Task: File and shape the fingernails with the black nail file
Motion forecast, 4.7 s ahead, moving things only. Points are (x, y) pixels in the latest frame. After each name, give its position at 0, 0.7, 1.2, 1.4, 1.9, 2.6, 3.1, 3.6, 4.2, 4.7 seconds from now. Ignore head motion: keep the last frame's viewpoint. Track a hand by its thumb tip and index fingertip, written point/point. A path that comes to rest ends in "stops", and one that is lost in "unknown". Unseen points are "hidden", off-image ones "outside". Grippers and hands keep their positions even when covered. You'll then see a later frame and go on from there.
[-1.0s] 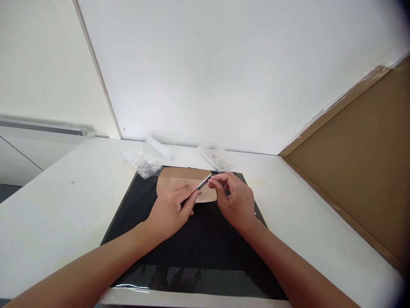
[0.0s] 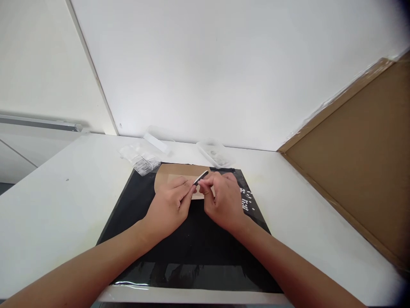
black curved nail file: (193, 186) (193, 184) (195, 182) (193, 183) (194, 182) (194, 183) (194, 185) (194, 184) (192, 183) (184, 179)
clear artificial nail tip: (200, 181) (199, 181) (203, 172) (201, 175) (202, 175) (204, 176) (202, 183) (203, 183) (214, 173) (233, 170)
left hand: (195, 187)/(200, 192) (193, 187)/(199, 189) (193, 187)/(199, 187) (193, 186)/(199, 190) (194, 188)/(200, 185) (195, 187)/(204, 185) (195, 188)/(203, 184) (194, 189)/(205, 183) (193, 187)/(203, 180) (187, 182)/(194, 174)
right hand: (205, 178)/(206, 184) (202, 177)/(204, 185) (203, 175)/(205, 184) (202, 176)/(205, 185) (204, 176)/(206, 184) (206, 175)/(207, 181) (205, 180)/(211, 186) (211, 179)/(213, 188) (219, 172)/(221, 176) (238, 171)/(235, 171)

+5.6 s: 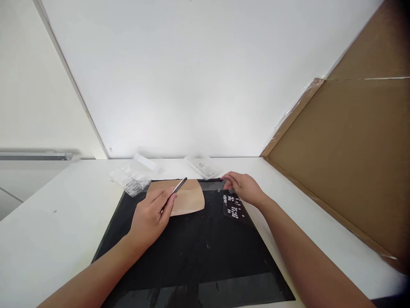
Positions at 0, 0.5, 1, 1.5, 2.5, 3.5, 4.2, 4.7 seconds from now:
black curved nail file: (172, 195) (166, 190) (167, 206) (163, 206) stops
left hand: (173, 197)/(178, 190) (169, 193)/(176, 184) (172, 198)/(176, 189) (132, 172)/(136, 171) (128, 189)/(137, 192) (127, 192)/(138, 192) (132, 188)/(141, 186) (133, 189)/(143, 186)
right hand: (229, 177)/(222, 181) (225, 178)/(225, 185) (231, 175)/(227, 167) (229, 176)/(226, 168) (228, 178)/(226, 169) stops

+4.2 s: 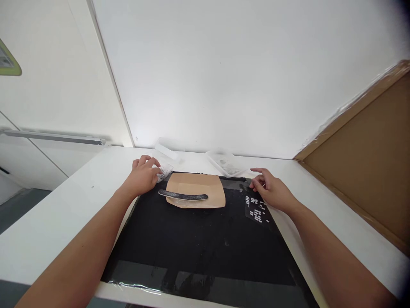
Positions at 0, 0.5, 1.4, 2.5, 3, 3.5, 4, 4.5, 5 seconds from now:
right hand: (253, 179)/(250, 170) (253, 179)/(250, 171) (253, 180)/(249, 173) (253, 180)/(249, 174) (249, 178)/(252, 187) (258, 175)/(257, 164) stops

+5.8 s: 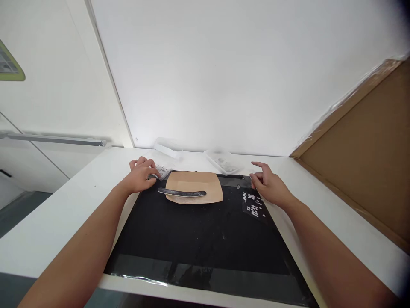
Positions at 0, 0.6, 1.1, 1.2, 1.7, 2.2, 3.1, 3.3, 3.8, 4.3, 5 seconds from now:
left hand: (153, 179)/(160, 179) (154, 180)/(163, 175) (154, 180)/(159, 180) (154, 179)/(159, 180) (159, 181)/(160, 180) (159, 180)/(158, 181) (158, 181)/(157, 179) (160, 180)/(158, 179) (162, 179)/(160, 180) stops
right hand: (250, 175)/(251, 163) (250, 175)/(251, 163) (250, 175)/(251, 163) (250, 175)/(251, 164) (250, 175)/(250, 165) (250, 175)/(249, 165) (250, 176)/(248, 167) (250, 175)/(249, 166) (250, 176)/(249, 166) (250, 176)/(249, 166) (249, 175)/(247, 176)

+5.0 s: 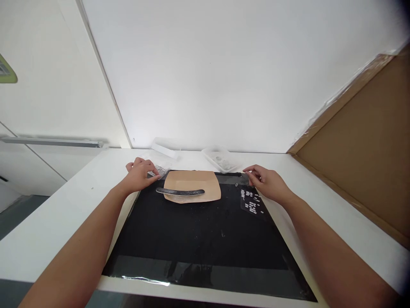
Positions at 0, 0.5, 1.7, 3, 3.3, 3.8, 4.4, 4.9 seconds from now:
left hand: (161, 176)/(158, 177) (159, 174)/(157, 176) (203, 193)/(205, 198) (203, 197)/(207, 194) (204, 201)/(211, 195) (206, 203)/(212, 197) (204, 198)/(211, 192) (204, 199)/(209, 190)
right hand: (247, 173)/(245, 173) (247, 174)/(244, 174) (208, 194)/(205, 194) (208, 200)/(208, 201) (211, 199)/(213, 202) (212, 200)/(211, 203) (211, 198)/(211, 201) (211, 197)/(210, 199)

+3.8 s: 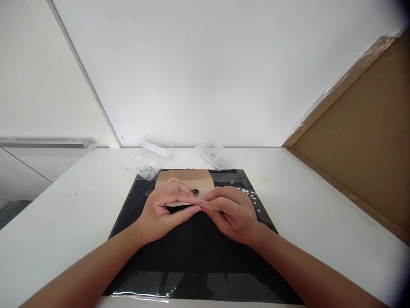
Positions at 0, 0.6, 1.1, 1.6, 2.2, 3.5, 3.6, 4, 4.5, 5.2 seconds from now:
left hand: (197, 208)/(203, 203) (194, 203)/(202, 197) (195, 204)/(200, 194) (194, 202)/(197, 196) (194, 200)/(195, 197) (195, 200)/(196, 197) (195, 199)/(196, 197) (193, 200)/(195, 198) (193, 197)/(197, 195) (195, 200)/(197, 197)
right hand: (204, 205)/(203, 209) (202, 202)/(203, 205) (203, 202)/(201, 204) (204, 200)/(201, 202) (203, 200)/(202, 203) (202, 200)/(202, 204) (202, 200)/(201, 204) (203, 200)/(201, 205) (202, 201)/(202, 203) (200, 200)/(201, 193)

